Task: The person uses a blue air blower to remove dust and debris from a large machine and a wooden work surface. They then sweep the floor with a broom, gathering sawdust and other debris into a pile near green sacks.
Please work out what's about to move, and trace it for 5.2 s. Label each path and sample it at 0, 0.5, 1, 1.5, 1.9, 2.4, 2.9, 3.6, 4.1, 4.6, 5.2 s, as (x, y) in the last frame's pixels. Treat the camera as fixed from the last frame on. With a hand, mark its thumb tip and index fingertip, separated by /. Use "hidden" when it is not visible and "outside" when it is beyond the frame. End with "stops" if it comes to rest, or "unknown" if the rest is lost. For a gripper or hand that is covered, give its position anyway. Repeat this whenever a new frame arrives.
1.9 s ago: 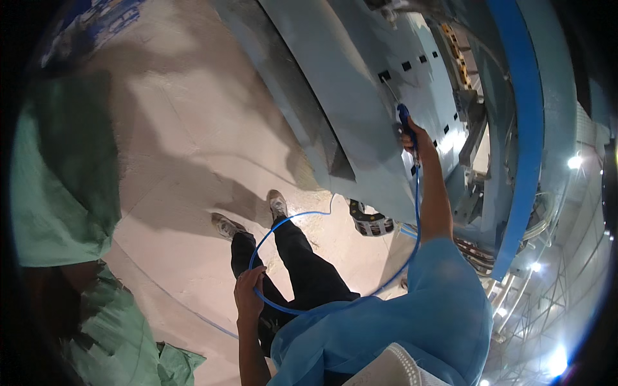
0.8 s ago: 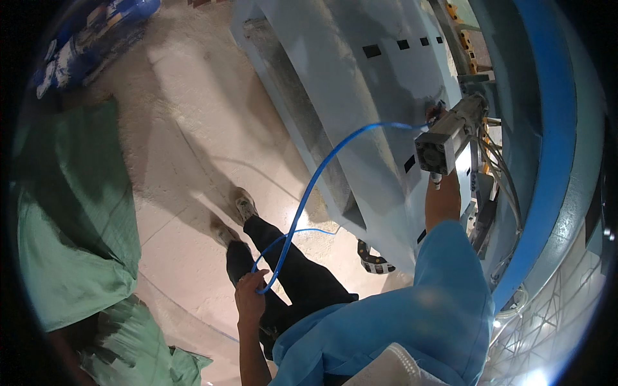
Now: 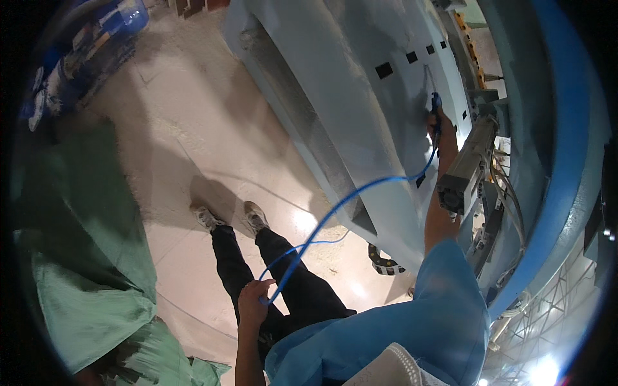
blue air blow gun: (436, 104) (402, 104) (397, 46) (421, 52) (428, 45) (412, 15) outside outside outside outside outside
blue air hose: (307, 245) (217, 318) (179, 174) (207, 128) (235, 128) (213, 122) (148, 134) (174, 107) (196, 88) (199, 94) (179, 91)
left hand: (267, 288)/(272, 282) (217, 289)/(221, 282) (193, 266)/(198, 259) (199, 219)/(204, 211) (203, 204)/(211, 200) (203, 204)/(210, 197) (170, 193)/(178, 191) (142, 161)/(154, 162) (158, 130)/(170, 131) (164, 132)/(175, 133) (154, 137)/(164, 139)
right hand: (440, 106)/(432, 113) (408, 106)/(399, 119) (402, 41)/(391, 45) (423, 43)/(416, 41) (435, 43)/(424, 42) (415, 14)/(406, 18) outside outside outside outside outside

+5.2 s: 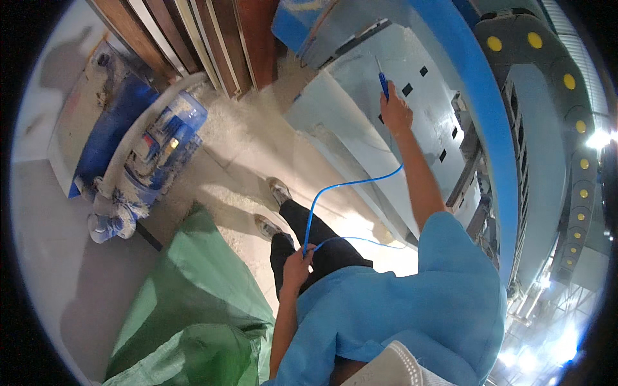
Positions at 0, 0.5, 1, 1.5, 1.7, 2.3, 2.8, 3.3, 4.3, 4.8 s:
blue air blow gun: (383, 84) (427, 99) (325, 71) (309, 34) (291, 128) (311, 239) (318, 341) (301, 328) (339, 371) (322, 357)
blue air hose: (310, 217) (287, 210) (268, 224) (286, 234) (287, 258) (337, 296) (359, 354) (333, 376) (303, 362) (349, 362)
left hand: (311, 252)/(313, 249) (310, 255)/(313, 252) (293, 251)/(298, 250) (309, 262)/(311, 260) (318, 278)/(319, 276) (359, 302)/(364, 296) (380, 350)/(382, 343) (354, 373)/(356, 369) (307, 361)/(303, 359) (354, 361)/(351, 358)
right hand: (386, 97)/(395, 86) (424, 95)/(421, 99) (323, 82)/(336, 70) (302, 44)/(312, 35) (289, 137)/(294, 127) (314, 251)/(314, 237) (326, 343)/(324, 334) (306, 332)/(307, 325) (341, 372)/(337, 371) (323, 358)/(319, 358)

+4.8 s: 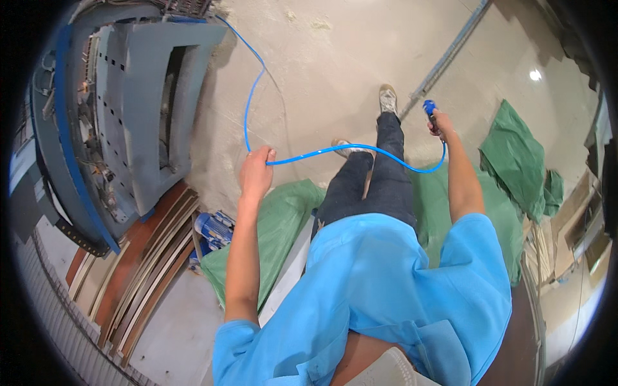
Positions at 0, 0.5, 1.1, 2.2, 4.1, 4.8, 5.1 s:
blue air blow gun: (430, 109) (407, 65) (390, 20) (344, 1) (291, 123) (276, 180) (265, 189)
blue air hose: (275, 162) (286, 154) (300, 137) (351, 92) (369, 138) (279, 167) (263, 183)
left hand: (272, 152)/(269, 154) (287, 135)/(285, 140) (295, 123)/(293, 130) (390, 84)/(388, 89) (377, 128)/(385, 128) (282, 175)/(287, 167) (252, 183)/(256, 178)
right hand: (432, 108)/(430, 117) (408, 63)/(411, 74) (393, 18)/(396, 28) outside/(351, 7) (299, 119)/(289, 119) (274, 178)/(274, 177) (263, 187)/(264, 184)

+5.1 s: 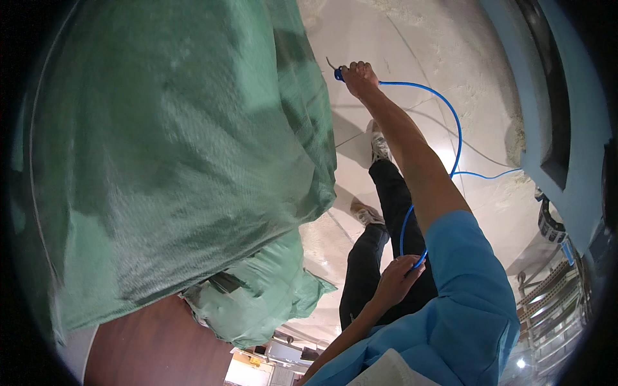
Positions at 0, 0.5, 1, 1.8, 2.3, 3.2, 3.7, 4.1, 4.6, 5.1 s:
blue air blow gun: (341, 73) (379, 58) (422, 139) (437, 182) (477, 212) (470, 252) (458, 288) (464, 292) (499, 285) (487, 301)
blue air hose: (403, 236) (398, 232) (375, 250) (381, 268) (389, 271) (449, 195) (499, 232) (523, 298) (549, 293) (534, 300)
left hand: (420, 269)/(419, 262) (414, 266)/(411, 261) (371, 283)/(373, 278) (363, 302)/(367, 298) (365, 306)/(367, 302) (365, 285)/(362, 276) (492, 258)/(484, 254) (517, 311)/(515, 305) (546, 303)/(544, 300) (539, 311)/(538, 306)
right hand: (347, 75)/(349, 74) (377, 66)/(386, 60) (417, 145)/(427, 139) (435, 191)/(439, 184) (477, 214)/(472, 207) (470, 254)/(469, 253) (456, 290)/(456, 286) (464, 292)/(466, 289) (499, 285)/(499, 286) (487, 301)/(489, 300)

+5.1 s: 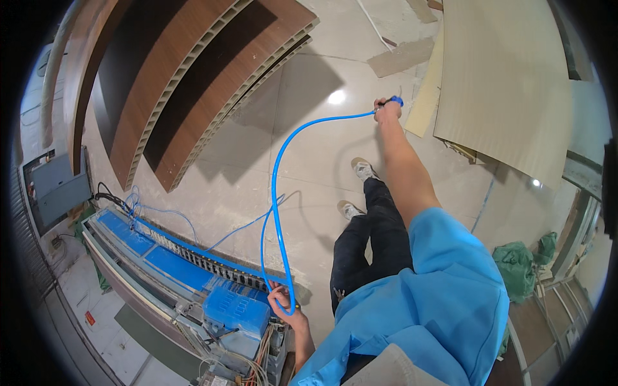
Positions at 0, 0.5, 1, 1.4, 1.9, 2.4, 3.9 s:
blue air blow gun: (394, 102) (408, 129) (351, 123) (322, 188) (276, 203) (273, 150) (158, 144)
blue air hose: (283, 251) (288, 269) (319, 310) (384, 338) (372, 294) (303, 252) (194, 262)
left hand: (276, 297)/(281, 291) (302, 292)/(306, 287) (342, 322)/(350, 318) (410, 346)/(424, 348) (381, 356)/(396, 357) (335, 326)/(351, 324) (207, 280)/(220, 276)
right hand: (394, 102)/(390, 101) (413, 133)/(417, 130) (352, 120)/(351, 130) (320, 184)/(326, 191) (275, 200)/(281, 207) (271, 148)/(273, 155) (158, 144)/(160, 149)

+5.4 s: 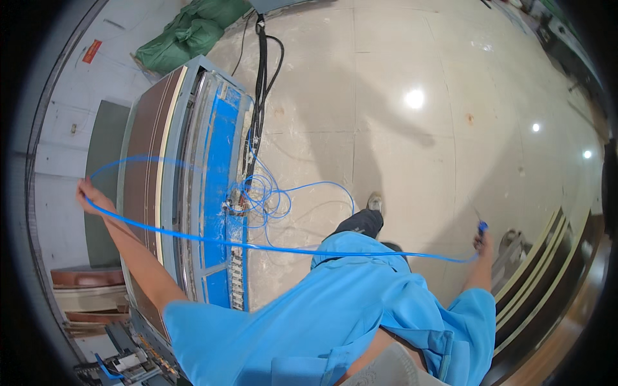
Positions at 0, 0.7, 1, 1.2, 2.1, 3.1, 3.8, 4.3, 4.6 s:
blue air blow gun: (482, 230) (475, 111) (437, 12) outside outside hidden (147, 76) (145, 200) (134, 157)
blue air hose: (174, 234) (291, 44) (298, 22) (301, 14) outside (318, 133) (267, 265) (126, 230) (149, 227)
left hand: (83, 184)/(84, 183) outside unknown
right hand: (485, 228)/(481, 234) (477, 108)/(477, 117) (433, 14)/(433, 18) outside outside outside (147, 80)/(155, 75) (144, 198)/(152, 193) (133, 160)/(139, 158)

